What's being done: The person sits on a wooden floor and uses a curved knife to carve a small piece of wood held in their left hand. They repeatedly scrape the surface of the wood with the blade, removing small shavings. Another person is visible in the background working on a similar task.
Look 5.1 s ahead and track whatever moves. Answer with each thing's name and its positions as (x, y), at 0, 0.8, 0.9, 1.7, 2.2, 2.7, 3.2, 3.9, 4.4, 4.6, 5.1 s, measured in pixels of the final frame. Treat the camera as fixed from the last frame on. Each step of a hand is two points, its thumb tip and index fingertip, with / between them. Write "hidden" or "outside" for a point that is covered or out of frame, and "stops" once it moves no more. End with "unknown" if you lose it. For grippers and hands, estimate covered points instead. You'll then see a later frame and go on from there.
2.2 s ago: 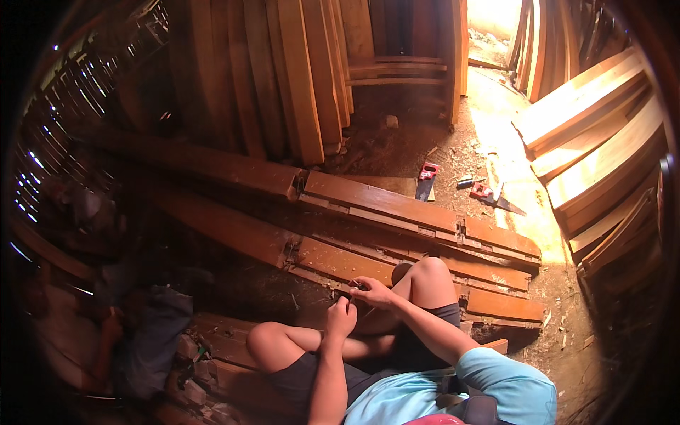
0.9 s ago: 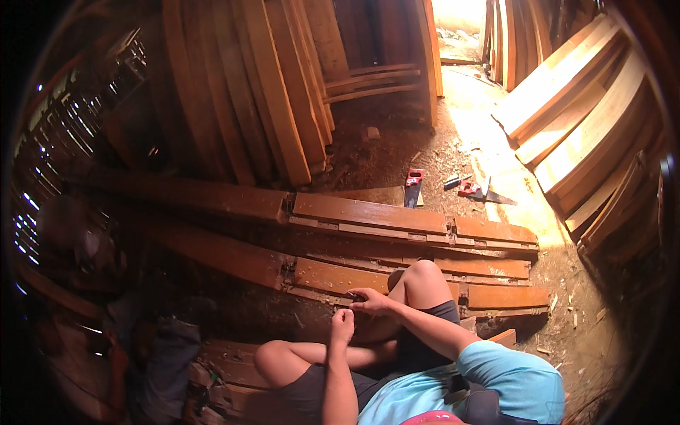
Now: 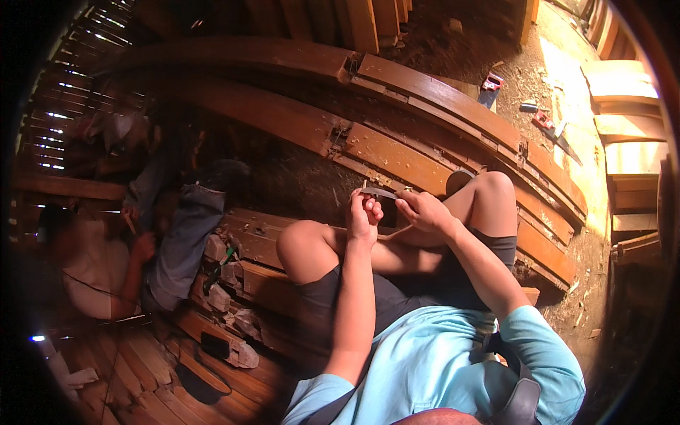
curved knife: (389, 195) (384, 199) (386, 200) (387, 196) (386, 193) (384, 192) (418, 156) (387, 198) (386, 196) (402, 183) (387, 194)
small wooden peg: (364, 188) (362, 188) (365, 189) (357, 187) (359, 194) (356, 187) (375, 194) (360, 192) (363, 193) (400, 202) (365, 191)
left hand: (361, 190)/(365, 197) (358, 189)/(365, 199) (359, 191)/(366, 203) (360, 193)/(363, 189) (363, 195)/(368, 202) (354, 192)/(360, 197) (370, 199)/(373, 210) (359, 195)/(363, 205) (365, 194)/(369, 207) (396, 202)/(397, 215) (366, 192)/(372, 200)
right hand: (399, 202)/(399, 199) (395, 203)/(402, 210) (395, 205)/(403, 211) (397, 203)/(402, 208) (399, 196)/(405, 202) (395, 197)/(401, 202) (421, 165)/(416, 177) (395, 202)/(406, 208) (396, 201)/(401, 207) (404, 183)/(405, 195) (396, 198)/(402, 205)

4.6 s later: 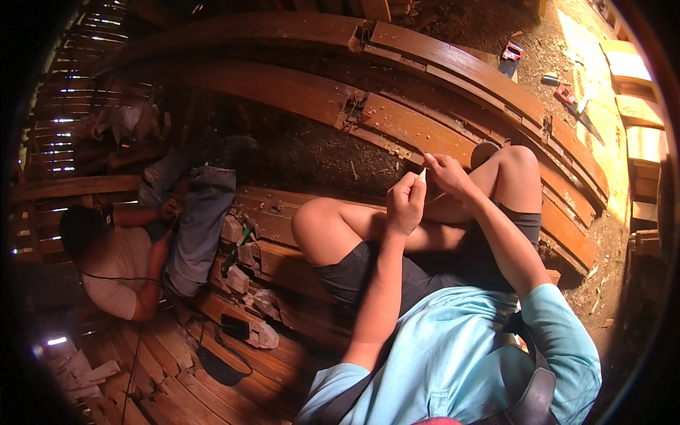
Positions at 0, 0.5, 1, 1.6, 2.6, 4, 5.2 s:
curved knife: (424, 155) (408, 167) (407, 167) (423, 154) (416, 160) stops
small wooden peg: (422, 176) (384, 165) (383, 165) (385, 164) hidden hidden hidden
left hand: (418, 177)/(419, 190) (385, 166)/(393, 174) (390, 166)/(396, 175) (390, 165)/(396, 172) (431, 167)/(429, 169) stops
right hand: (426, 155)/(427, 169) (417, 172)/(424, 179) (416, 178)/(429, 182) (424, 164)/(426, 152) (428, 178)/(424, 165) (427, 180)/(423, 167) (433, 181)/(429, 170)

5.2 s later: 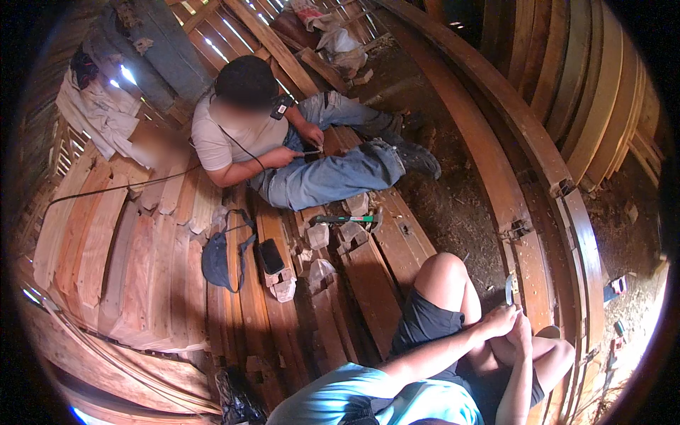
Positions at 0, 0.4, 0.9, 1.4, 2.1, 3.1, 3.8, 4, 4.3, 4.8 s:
curved knife: (510, 295) (514, 297) (506, 296) (506, 296) (516, 306) (530, 297) (522, 300) (522, 303) (520, 301) (512, 297)
small wooden peg: hidden hidden hidden hidden (520, 306) (517, 310) (501, 278) (509, 283) (505, 288) (512, 287)
left hand: (516, 313)/(514, 311) (519, 313)/(517, 312) (511, 313)/(510, 310) (513, 316)/(509, 315) (514, 306)/(508, 308) (513, 309)/(510, 313) (498, 275)/(500, 281) (505, 283)/(505, 282) (505, 290)/(505, 283) (506, 295)/(510, 291)
right hand: (507, 321)/(512, 312) (510, 321)/(516, 314) (501, 321)/(507, 318) (506, 321)/(510, 321) (522, 305)/(521, 307) (518, 311)/(522, 307) (520, 319)/(524, 312) (520, 314)/(528, 305) (519, 310)/(522, 307) (516, 308)/(516, 313)

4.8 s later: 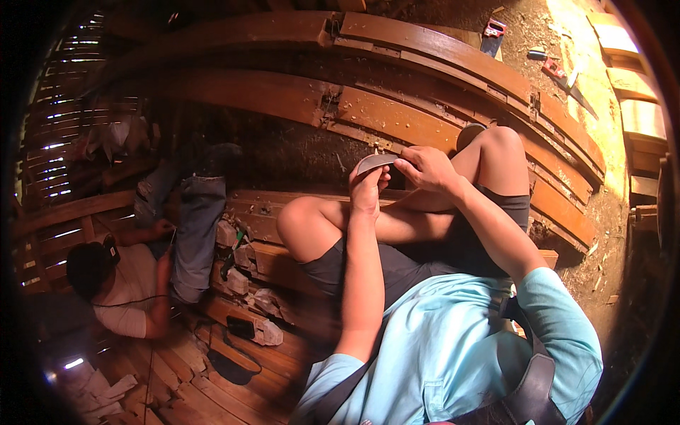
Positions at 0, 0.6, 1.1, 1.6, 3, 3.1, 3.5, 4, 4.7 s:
curved knife: (385, 159) (394, 140) (401, 126) (406, 120) (389, 129) (389, 128) (397, 130) (397, 122) (390, 129)
small wooden peg: (376, 152) (376, 143) (395, 153) (374, 134) (377, 130) (378, 131) (376, 130) (380, 130) (371, 132)
left hand: (379, 164)/(379, 157) (376, 150)/(379, 145) (403, 152)/(398, 141) (369, 130)/(372, 130) (372, 134)/(373, 134) (373, 134)/(374, 135) (372, 132)/(373, 133) (376, 134)/(376, 136) (371, 134)/(369, 133)
right hand: (399, 163)/(408, 164) (418, 128)/(424, 142) (400, 140)/(402, 144) (402, 138)/(406, 132) (401, 151)/(405, 141) (401, 150)/(405, 141) (403, 148)/(407, 139) (401, 142)/(406, 132) (400, 144)/(411, 142)

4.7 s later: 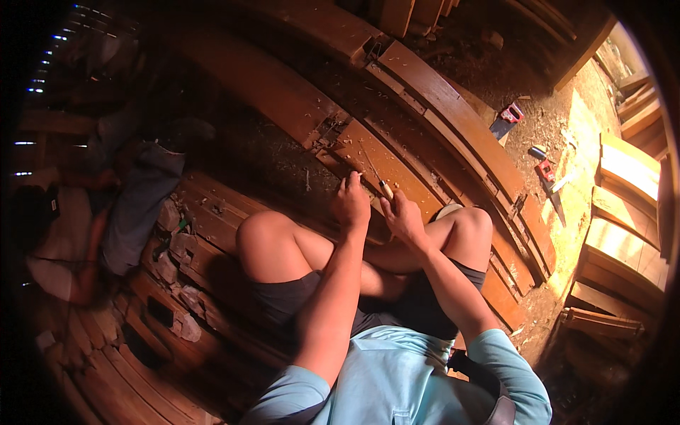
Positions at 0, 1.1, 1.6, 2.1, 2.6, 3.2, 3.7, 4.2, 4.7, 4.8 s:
curved knife: (379, 180) (411, 168) (366, 206) (342, 222) (367, 189) (385, 180) (375, 192) (377, 189) (394, 186) (378, 191)
small wooden peg: (359, 175) (253, 168) (270, 197) (279, 205) (284, 195) (339, 169) (362, 174) (363, 166) stops
left hand: (358, 178)/(356, 175) (254, 174)/(254, 167) (267, 208)/(261, 201) (274, 218)/(270, 209) (279, 204)/(278, 194) (344, 164)/(346, 164) (357, 171)/(358, 172) stops
right hand: (384, 200)/(394, 200) (404, 185)/(403, 181) (373, 222)/(383, 217) (359, 236)/(375, 234) (373, 215)/(388, 212) (391, 205)/(393, 213) (382, 216)/(392, 214) (385, 212)/(394, 214) (384, 207)/(392, 204) (383, 207)/(391, 206)

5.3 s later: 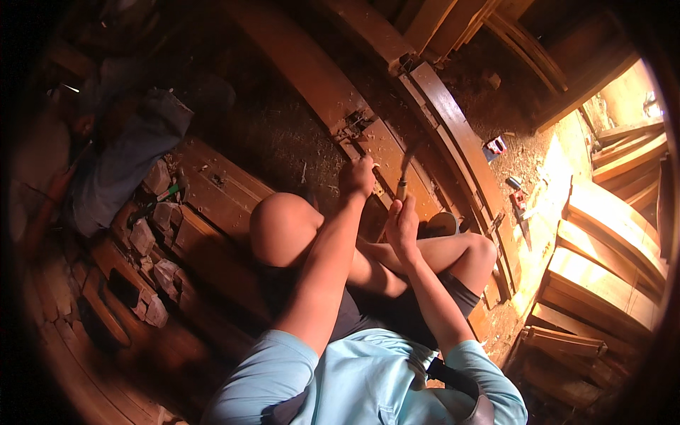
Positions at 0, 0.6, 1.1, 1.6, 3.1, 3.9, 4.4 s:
curved knife: (403, 183) (395, 178) (389, 177) (395, 176) (389, 184) stops
small wooden peg: (375, 166) (376, 167) (376, 166) (377, 156) (370, 156) (372, 180) (372, 199)
left hand: (369, 165)/(369, 166) (367, 167)/(367, 168) (367, 166)/(368, 167) (371, 154)/(369, 155) (367, 156)/(366, 156) (370, 176)/(366, 179) (367, 197)/(365, 196)
right hand: (393, 201)/(398, 201) (393, 202)/(400, 202) (391, 196)/(397, 198) (396, 199)/(401, 200) (389, 206)/(399, 210) (383, 209)/(394, 208) (383, 212)/(394, 209)

